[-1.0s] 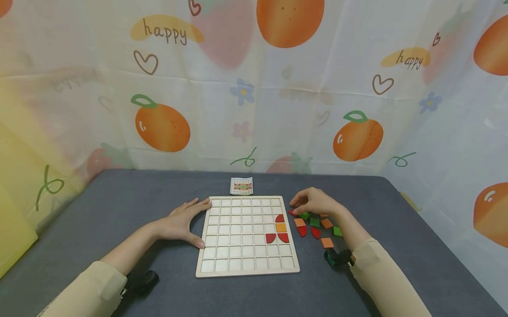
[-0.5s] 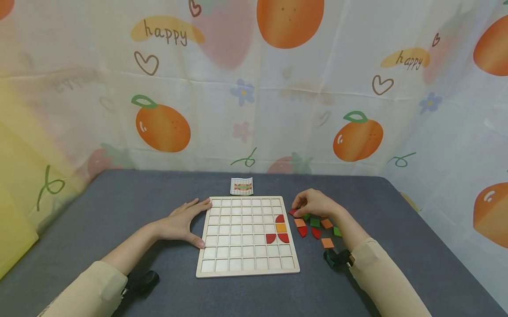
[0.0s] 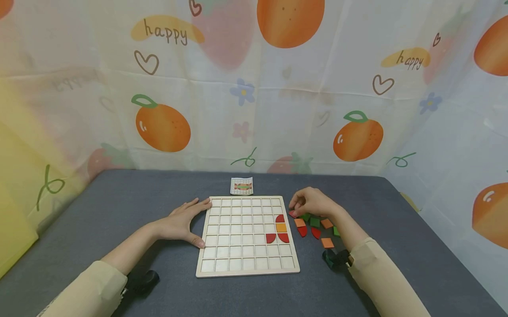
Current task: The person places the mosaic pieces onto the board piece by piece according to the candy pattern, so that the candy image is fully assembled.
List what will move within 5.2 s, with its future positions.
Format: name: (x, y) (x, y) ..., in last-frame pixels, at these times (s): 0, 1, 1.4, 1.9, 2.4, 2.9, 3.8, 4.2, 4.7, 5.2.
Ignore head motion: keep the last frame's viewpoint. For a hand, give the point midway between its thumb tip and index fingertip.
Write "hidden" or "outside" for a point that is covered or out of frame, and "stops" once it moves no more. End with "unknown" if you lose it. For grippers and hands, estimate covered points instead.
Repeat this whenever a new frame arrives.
red quarter-circle tile: (293, 213) (276, 207) (270, 212) (268, 218) stops
right hand: (287, 212) (269, 206) (263, 209) (260, 214) (261, 216) (261, 217) (277, 199) (294, 198) (299, 210) (298, 214)

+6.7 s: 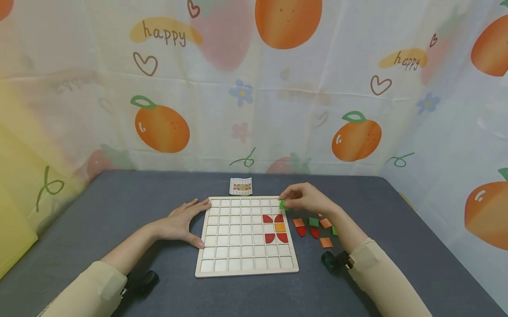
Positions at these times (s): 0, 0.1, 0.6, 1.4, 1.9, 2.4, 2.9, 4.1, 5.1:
light green square tile: (283, 204) (279, 207) (268, 219) (268, 228) stops
dark green square tile: (314, 222) (314, 222) hidden hidden hidden hidden hidden (314, 221) (307, 214)
right hand: (277, 202) (273, 204) (261, 215) (263, 224) (263, 225) (263, 225) (263, 218) (306, 219) (301, 213)

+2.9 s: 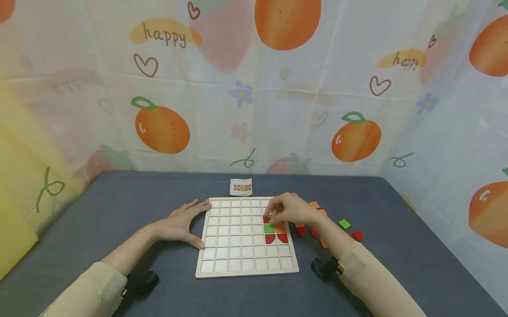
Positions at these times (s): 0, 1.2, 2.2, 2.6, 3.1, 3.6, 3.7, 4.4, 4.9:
dark green square tile: hidden (314, 222) (307, 214) (298, 211) (273, 215) (259, 224) (259, 225) (258, 229) (258, 229)
right hand: (264, 219) (307, 220) (301, 213) (292, 208) (267, 212) (253, 219) (252, 221) (251, 226) (251, 227)

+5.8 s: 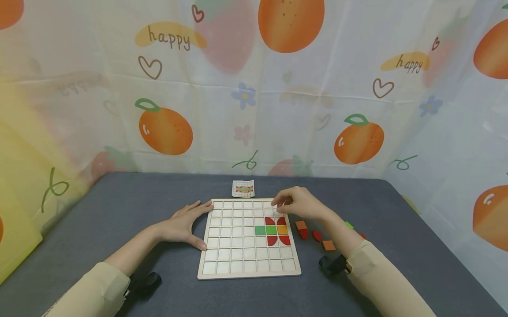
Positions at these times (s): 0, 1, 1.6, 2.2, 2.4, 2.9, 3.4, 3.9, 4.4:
light green square tile: (349, 225) (349, 225) (348, 227) (347, 224) (345, 223) (339, 215) (316, 210) (288, 211) (267, 213)
right hand: (270, 207) (327, 214) (342, 227) (344, 225) (342, 223) (330, 215) (307, 207) (281, 208) (260, 211)

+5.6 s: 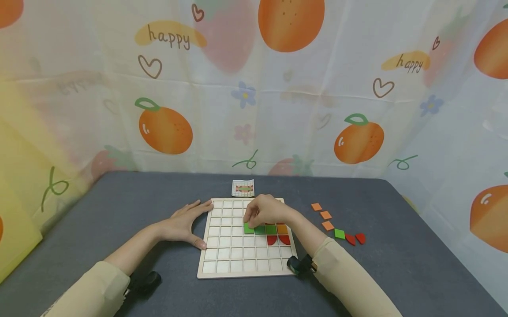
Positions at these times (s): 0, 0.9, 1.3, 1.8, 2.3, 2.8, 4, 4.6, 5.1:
light green square tile: (340, 233) (340, 233) (340, 233) (340, 233) (340, 233) (340, 233) (339, 230) (319, 216) (294, 208)
right hand: (243, 225) (242, 226) (245, 217) (267, 216) (298, 215) (326, 227) (334, 228) (313, 215) (289, 207)

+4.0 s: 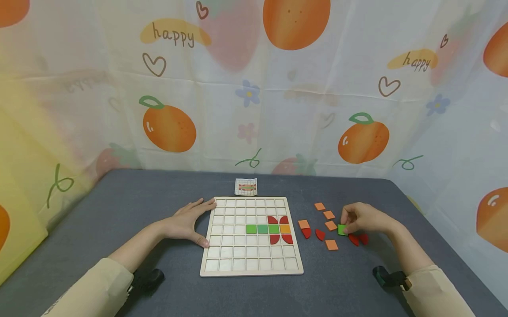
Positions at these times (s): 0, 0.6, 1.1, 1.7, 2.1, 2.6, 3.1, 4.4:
light green square tile: (343, 230) (323, 216) (298, 207) (267, 209) (247, 209) (236, 215) (239, 227) (240, 230)
right hand: (337, 228) (316, 215) (293, 206) (261, 207) (242, 208) (232, 213) (234, 225) (235, 214)

